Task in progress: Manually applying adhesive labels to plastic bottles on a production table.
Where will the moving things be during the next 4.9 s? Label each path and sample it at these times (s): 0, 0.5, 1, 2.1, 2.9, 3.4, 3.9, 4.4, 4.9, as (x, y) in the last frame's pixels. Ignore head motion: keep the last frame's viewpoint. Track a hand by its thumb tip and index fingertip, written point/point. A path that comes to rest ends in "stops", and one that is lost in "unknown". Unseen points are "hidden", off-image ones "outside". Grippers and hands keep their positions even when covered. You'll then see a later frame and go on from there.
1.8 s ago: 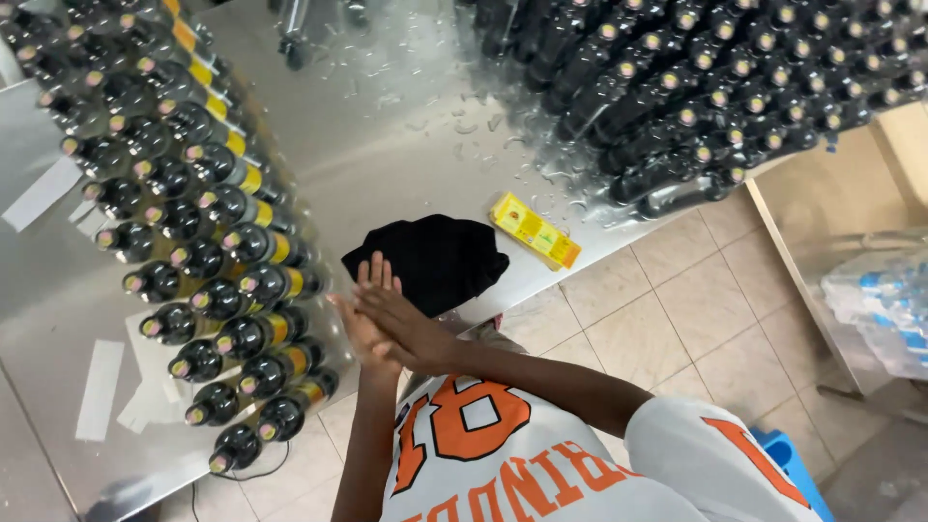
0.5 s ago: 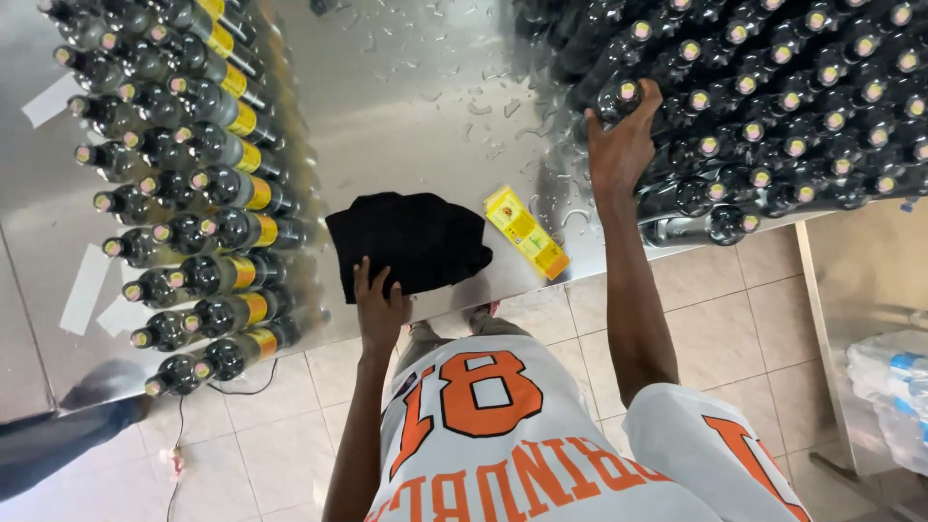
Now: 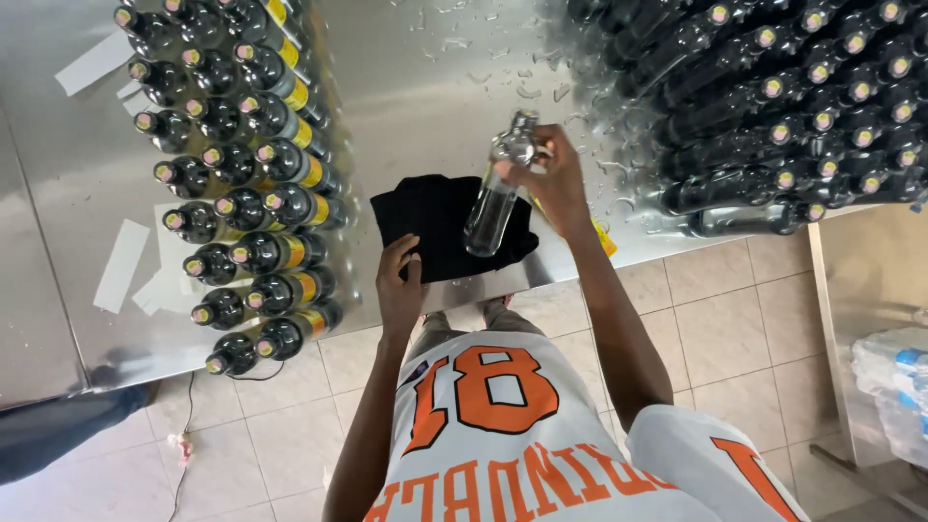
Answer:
clear plastic bottle: (500, 188) (437, 219) (437, 220) (437, 210) stops
black cloth: (442, 225) (442, 225) (442, 225) (439, 224) (462, 225) (445, 232) stops
yellow adhesive label: hidden hidden hidden hidden (559, 203) (554, 217) (553, 231) (548, 250) (553, 259)
left hand: (414, 259)/(417, 237) (420, 254)/(426, 229) (425, 252)/(428, 228) (438, 255)/(435, 250) (424, 247)/(422, 237) (504, 233)/(501, 210) (542, 230)/(535, 215) (537, 243)/(539, 229) (549, 255)/(549, 234)
right hand: (499, 162)/(529, 132) (414, 194)/(440, 174) (438, 249)/(458, 213) (452, 262)/(442, 240) (564, 231)/(573, 215) (575, 230)/(573, 213) (533, 241)/(547, 209) (539, 245)/(547, 226) (558, 241)/(561, 237)

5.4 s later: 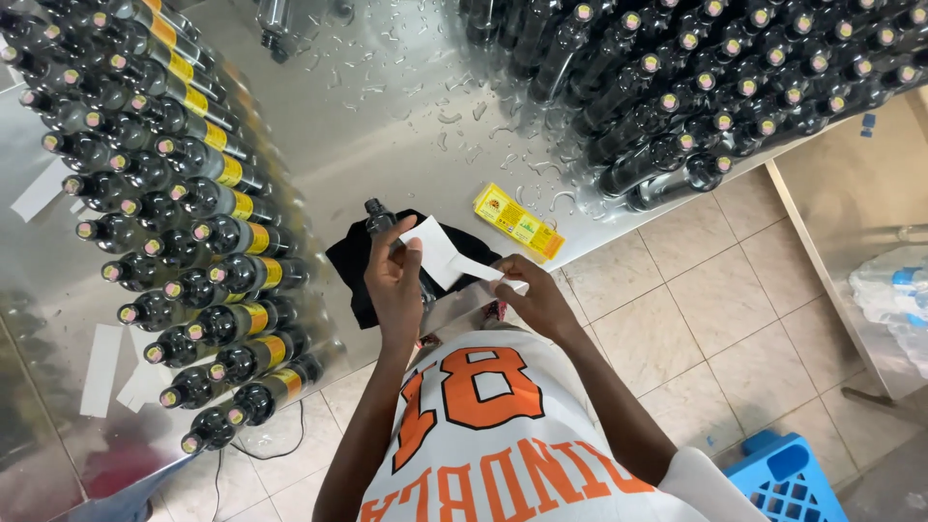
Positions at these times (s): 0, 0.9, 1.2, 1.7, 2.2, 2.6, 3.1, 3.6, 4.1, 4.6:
yellow adhesive label: (447, 255) (482, 249) (457, 266) (417, 256) (458, 251) (432, 258) (395, 266) (410, 289) (401, 261) (400, 258)
white label backing strip: hidden hidden hidden (165, 371) (99, 369) hidden hidden hidden hidden hidden
left hand: (415, 246)/(412, 222) (452, 275)/(454, 246) (421, 273)/(439, 261) (58, 431)/(91, 399) (79, 403)/(88, 398) (276, 343)/(271, 336) (370, 283)/(367, 270) (387, 292)/(388, 292) (383, 260)/(383, 274) (380, 260)/(381, 274)
right hand: (499, 281)/(498, 268) (456, 269)/(451, 259) (437, 285)/(426, 276) (472, 240)/(467, 231) (484, 250)/(482, 238) (454, 267)/(448, 260) (424, 318)/(412, 305) (424, 280)/(431, 280) (410, 253)/(423, 251) (411, 249)/(422, 247)

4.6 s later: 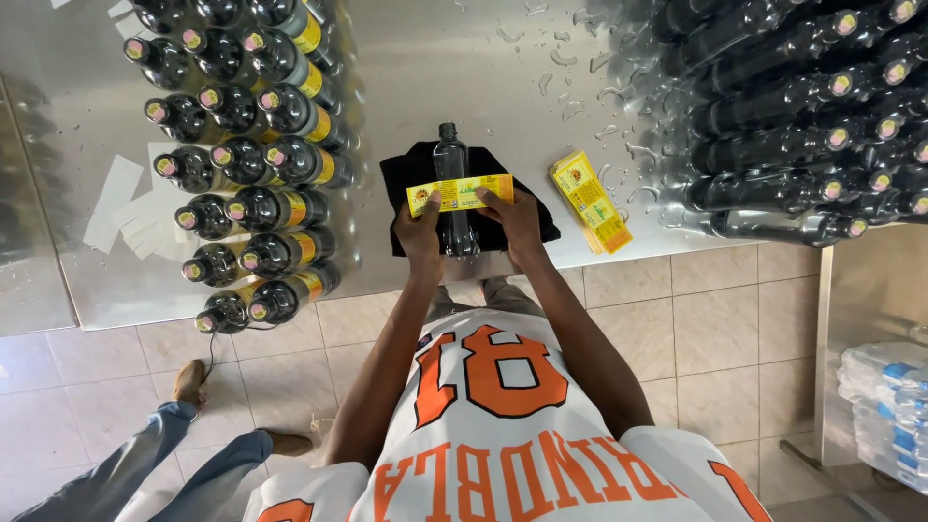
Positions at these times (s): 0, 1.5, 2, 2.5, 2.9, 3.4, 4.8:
clear plastic bottle: (454, 188) (454, 188) (454, 188) (500, 180) (550, 169) (522, 195) (519, 177)
yellow adhesive label: (460, 194) (459, 196) (454, 195) (496, 197) (545, 192) (530, 229) (523, 205)
left hand: (440, 190)/(434, 203) (440, 191)/(434, 202) (440, 191)/(432, 201) (483, 187)/(472, 184) (484, 186)/(466, 166) (486, 189)/(511, 183) (528, 216)/(491, 154)
right hand: (474, 189)/(482, 189) (472, 189)/(479, 191) (463, 191)/(476, 188) (470, 236)/(480, 198) (498, 228)/(517, 192) (488, 238)/(523, 198) (509, 245)/(536, 212)

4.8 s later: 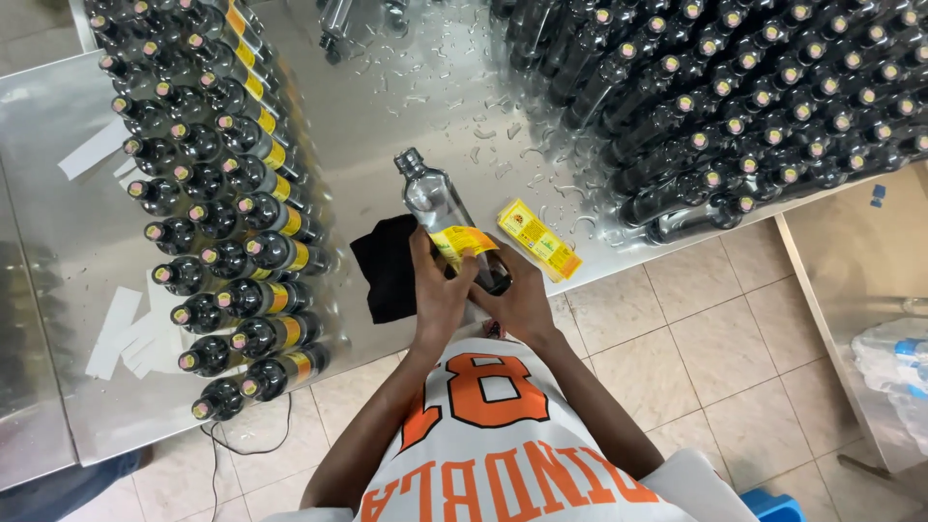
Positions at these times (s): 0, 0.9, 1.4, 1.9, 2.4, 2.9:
clear plastic bottle: (452, 222) (451, 235) (447, 234) (435, 235) (392, 265) (310, 296)
yellow adhesive label: (461, 244) (467, 243) (461, 239) (451, 238) (409, 271) hidden
left hand: (468, 252)/(427, 210) (463, 237)/(429, 202) (485, 241)/(428, 208) (476, 238)/(415, 208) (427, 293)/(368, 264) (368, 353)/(336, 333)
right hand: (455, 276)/(473, 247) (468, 274)/(497, 238) (470, 270)/(494, 236) (466, 271)/(483, 237) (406, 290)/(412, 250) (314, 311)/(310, 279)

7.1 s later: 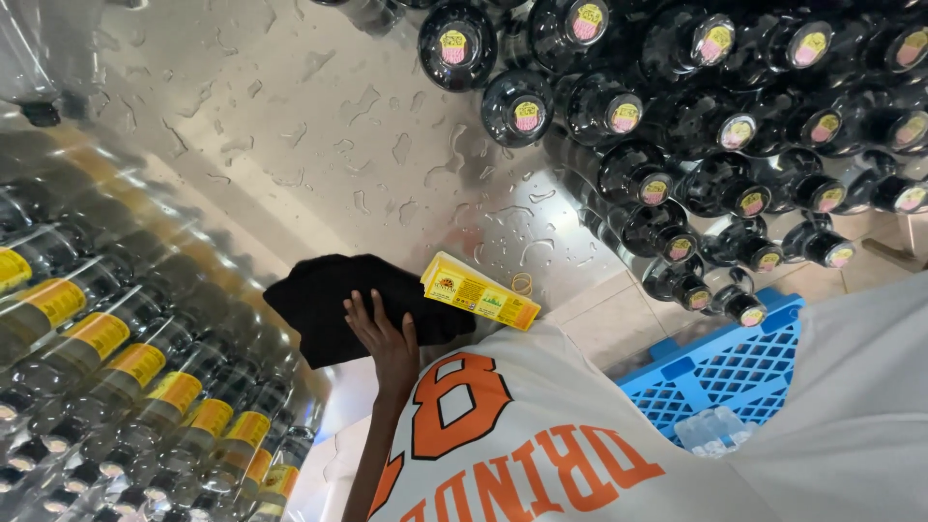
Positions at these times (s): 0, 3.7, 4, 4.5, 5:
left hand: (406, 315)/(374, 292) (407, 315)/(375, 293) (408, 315)/(376, 293) (395, 322)/(363, 299) (372, 367)/(344, 348)

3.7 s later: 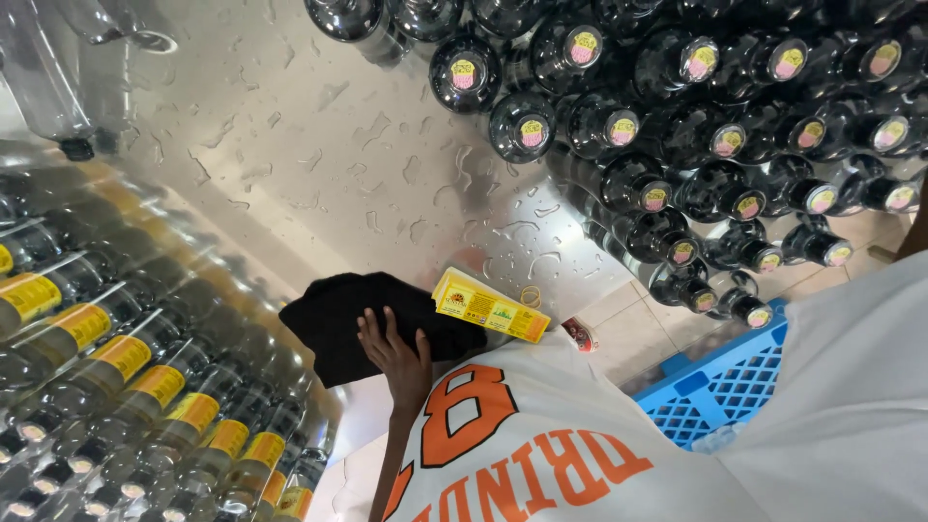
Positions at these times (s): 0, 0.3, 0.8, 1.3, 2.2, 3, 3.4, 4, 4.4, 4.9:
black cloth: (370, 325) (370, 325) (370, 325) (370, 325) (370, 325) (370, 325) (370, 325) (417, 313) (404, 316) (388, 330)
clear plastic bottle: hidden hidden hidden hidden (476, 166) (354, 375) (368, 358) (385, 350) (381, 350) (400, 356)
left hand: (419, 329)/(387, 308) (419, 329)/(388, 307) (407, 335)/(376, 313) (385, 380)/(358, 363) (389, 408)/(367, 388) (351, 404)/(347, 379) (375, 395)/(368, 369) (382, 380)/(368, 369) (387, 392)/(368, 378) (371, 411)/(354, 396)

